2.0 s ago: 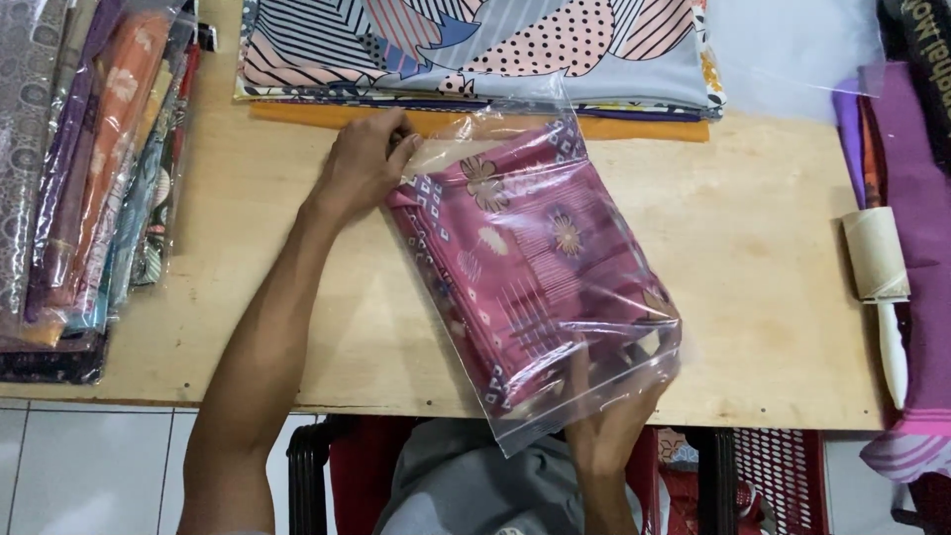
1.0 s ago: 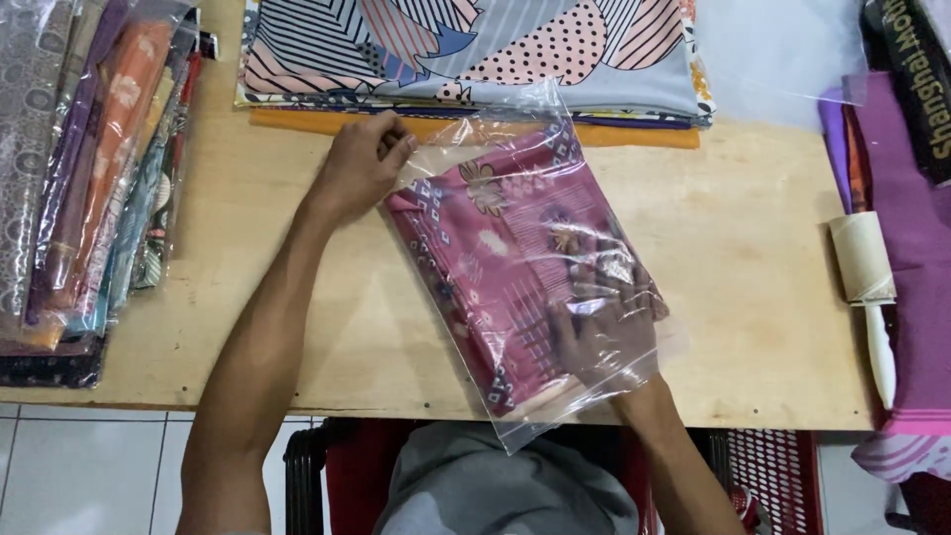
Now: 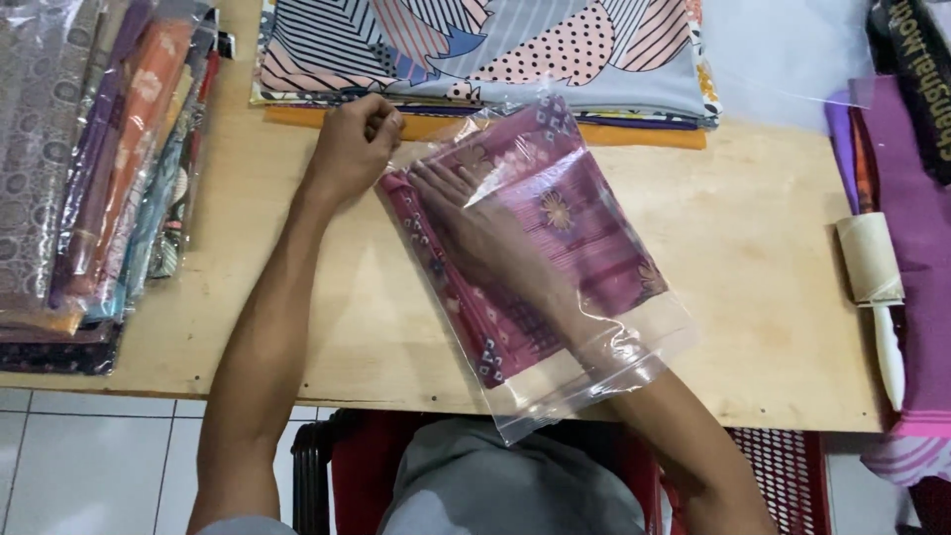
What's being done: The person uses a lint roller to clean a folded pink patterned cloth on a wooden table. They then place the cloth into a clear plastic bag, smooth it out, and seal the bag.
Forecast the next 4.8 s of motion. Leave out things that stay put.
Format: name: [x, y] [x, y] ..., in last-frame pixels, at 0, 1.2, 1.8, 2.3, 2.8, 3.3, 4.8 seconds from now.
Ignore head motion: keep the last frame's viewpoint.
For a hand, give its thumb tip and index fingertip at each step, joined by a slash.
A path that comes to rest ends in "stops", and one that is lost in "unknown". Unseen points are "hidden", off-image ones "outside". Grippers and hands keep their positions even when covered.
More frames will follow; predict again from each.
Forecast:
folded pink patterned cloth: [523, 241] [509, 233] [507, 229] [545, 253] [548, 254] [543, 248] [539, 248]
clear plastic bag: [535, 262] [519, 260] [522, 257] [564, 286] stops
left hand: [405, 118]/[403, 131] [399, 132]/[404, 127] [412, 143]/[414, 139] [453, 165]/[456, 157] [453, 166]/[451, 167] [452, 171]/[448, 170] [410, 148]/[407, 154]
right hand: [429, 218]/[409, 172] [416, 234]/[400, 211] [429, 221]/[423, 175] [507, 228]/[511, 158] [500, 205]/[511, 142] [528, 254]/[538, 192] [447, 233]/[424, 197]

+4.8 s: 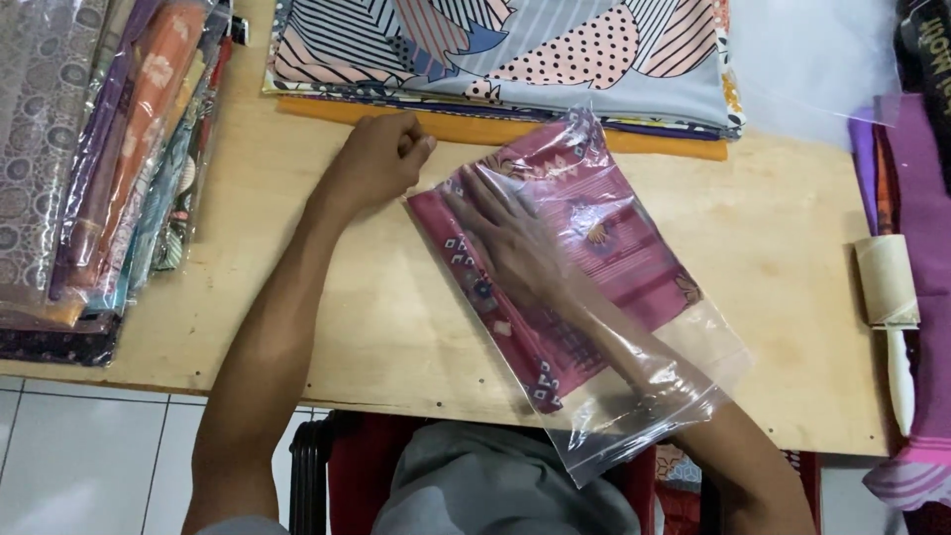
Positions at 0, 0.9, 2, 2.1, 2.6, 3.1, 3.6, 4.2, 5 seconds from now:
folded pink patterned cloth: [556, 256] [555, 253] [567, 292] [568, 292] [571, 293] [570, 295] [574, 298] stops
clear plastic bag: [576, 293] [575, 289] [600, 325] [601, 324] [604, 323] [603, 326] [604, 329] [608, 324] [614, 324]
left hand: [427, 146]/[423, 152] [474, 162]/[464, 164] [512, 189]/[517, 160] [517, 203]/[529, 162] [528, 224]/[534, 171] [519, 228]/[526, 173] [538, 283]/[529, 218] [494, 265]/[472, 209] [491, 262]/[489, 220]
right hand: [462, 236]/[440, 198] [482, 239]/[469, 183] [523, 279]/[523, 210] [524, 273]/[524, 205] [519, 267]/[520, 194] [511, 255]/[519, 184] [521, 237]/[522, 175] [502, 297]/[481, 241] [483, 320]/[462, 294]

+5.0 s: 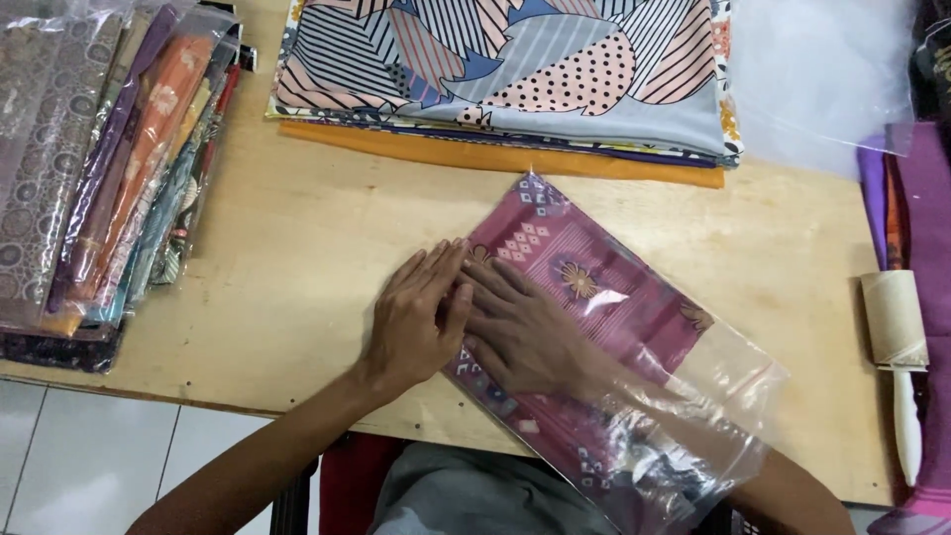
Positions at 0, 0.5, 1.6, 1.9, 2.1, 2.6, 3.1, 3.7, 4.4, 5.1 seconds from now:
left hand: [469, 289]/[471, 247] [491, 316]/[488, 253] [491, 327]/[490, 263] [491, 329]/[491, 265] [492, 328]/[492, 264] [493, 327]/[491, 262] [494, 327]/[492, 261] [495, 327]/[493, 261] [495, 331]/[494, 262] [499, 334]/[490, 260]
right hand: [460, 346]/[442, 318] [487, 299]/[474, 251] [506, 267]/[510, 206] [548, 309]/[552, 250] [555, 314]/[549, 249] [571, 327]/[565, 272] [574, 328]/[565, 267] [577, 327]/[566, 266] [564, 338]/[549, 278] [576, 338]/[561, 284]

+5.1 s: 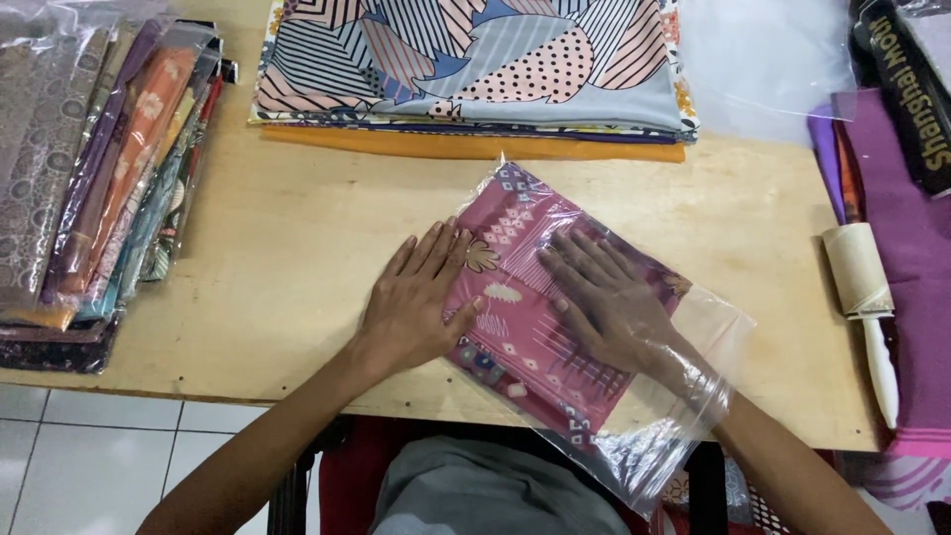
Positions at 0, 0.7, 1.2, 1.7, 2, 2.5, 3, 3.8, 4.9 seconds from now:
left hand: [481, 306]/[469, 238] [428, 261]/[412, 208] [376, 272]/[392, 246] [429, 297]/[422, 248] [429, 301]/[420, 249] [448, 316]/[423, 249] [445, 315]/[423, 251] [442, 317]/[421, 253] [532, 323]/[537, 251]
right hand: [554, 303]/[537, 254] [547, 306]/[534, 251] [538, 297]/[538, 276] [468, 285]/[444, 234] [463, 292]/[433, 234] [467, 274]/[451, 218] [472, 256]/[467, 195] [523, 330]/[492, 281] [623, 335]/[619, 326]

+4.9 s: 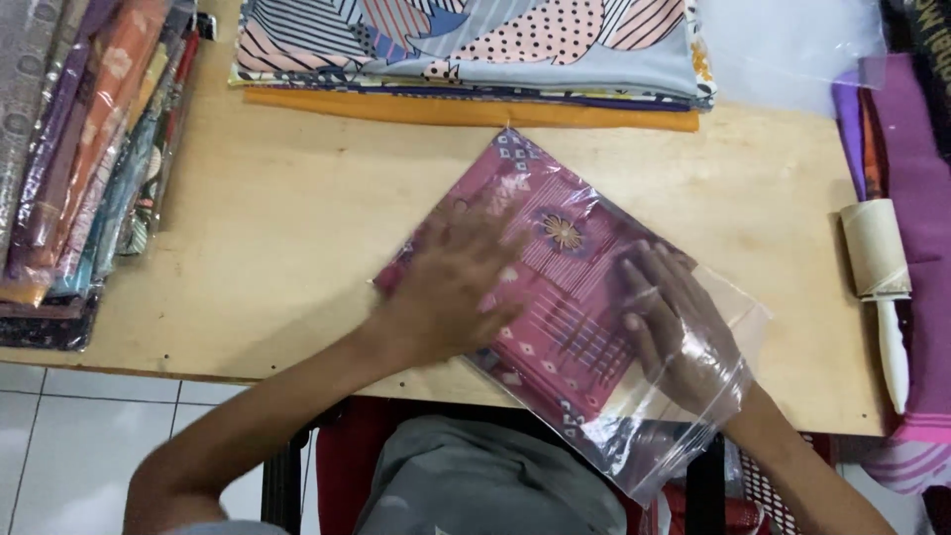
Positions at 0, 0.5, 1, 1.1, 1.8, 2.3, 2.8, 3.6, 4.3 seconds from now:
folded pink patterned cloth: [536, 278] [532, 276] [535, 280] [535, 284] [534, 285] [547, 295] [565, 255] stops
clear plastic bag: [569, 309] [562, 304] [565, 310] [563, 313] [560, 311] [572, 324] [567, 294] [559, 286] [557, 290]
left hand: [534, 299]/[541, 222] [560, 299]/[577, 232] [564, 213]/[555, 145] [562, 218]/[555, 153] [511, 215]/[500, 159] [435, 261]/[424, 248] [539, 171]/[522, 141] [554, 177]/[539, 125] [534, 190]/[492, 130]
right hand: [630, 313]/[625, 303] [686, 389]/[680, 321] [591, 309]/[622, 237] [586, 302]/[618, 237] [638, 280]/[648, 237] [671, 271]/[668, 274] [648, 272]/[668, 254] [560, 180]/[575, 137] [558, 183]/[573, 137]

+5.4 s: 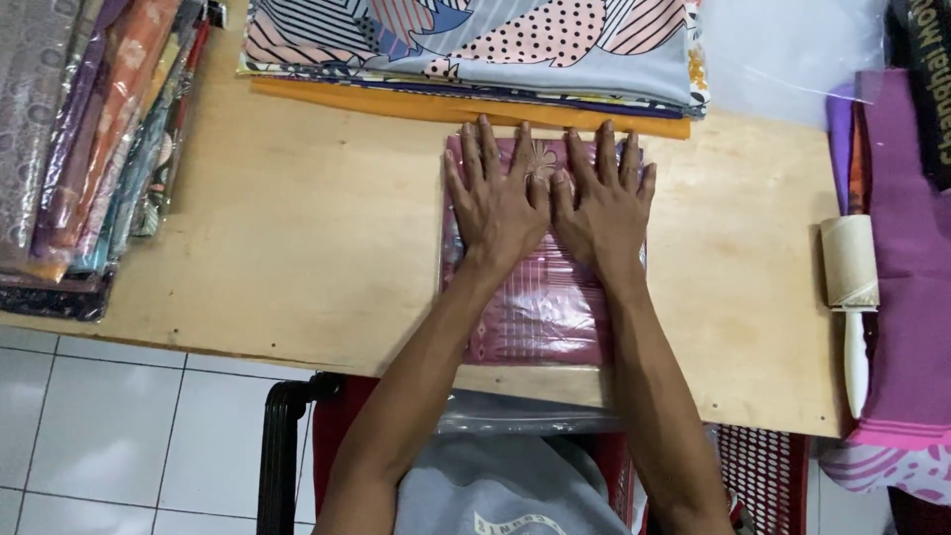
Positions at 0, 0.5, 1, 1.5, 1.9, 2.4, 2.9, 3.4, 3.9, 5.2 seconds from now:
left hand: [541, 180]/[527, 123] [537, 181]/[505, 125] [543, 185]/[517, 129] [536, 187]/[516, 134] [534, 192]/[512, 133] [540, 183]/[501, 127] [536, 182]/[477, 126] [537, 182]/[481, 127] [534, 190]/[517, 133] [524, 190]/[512, 137]

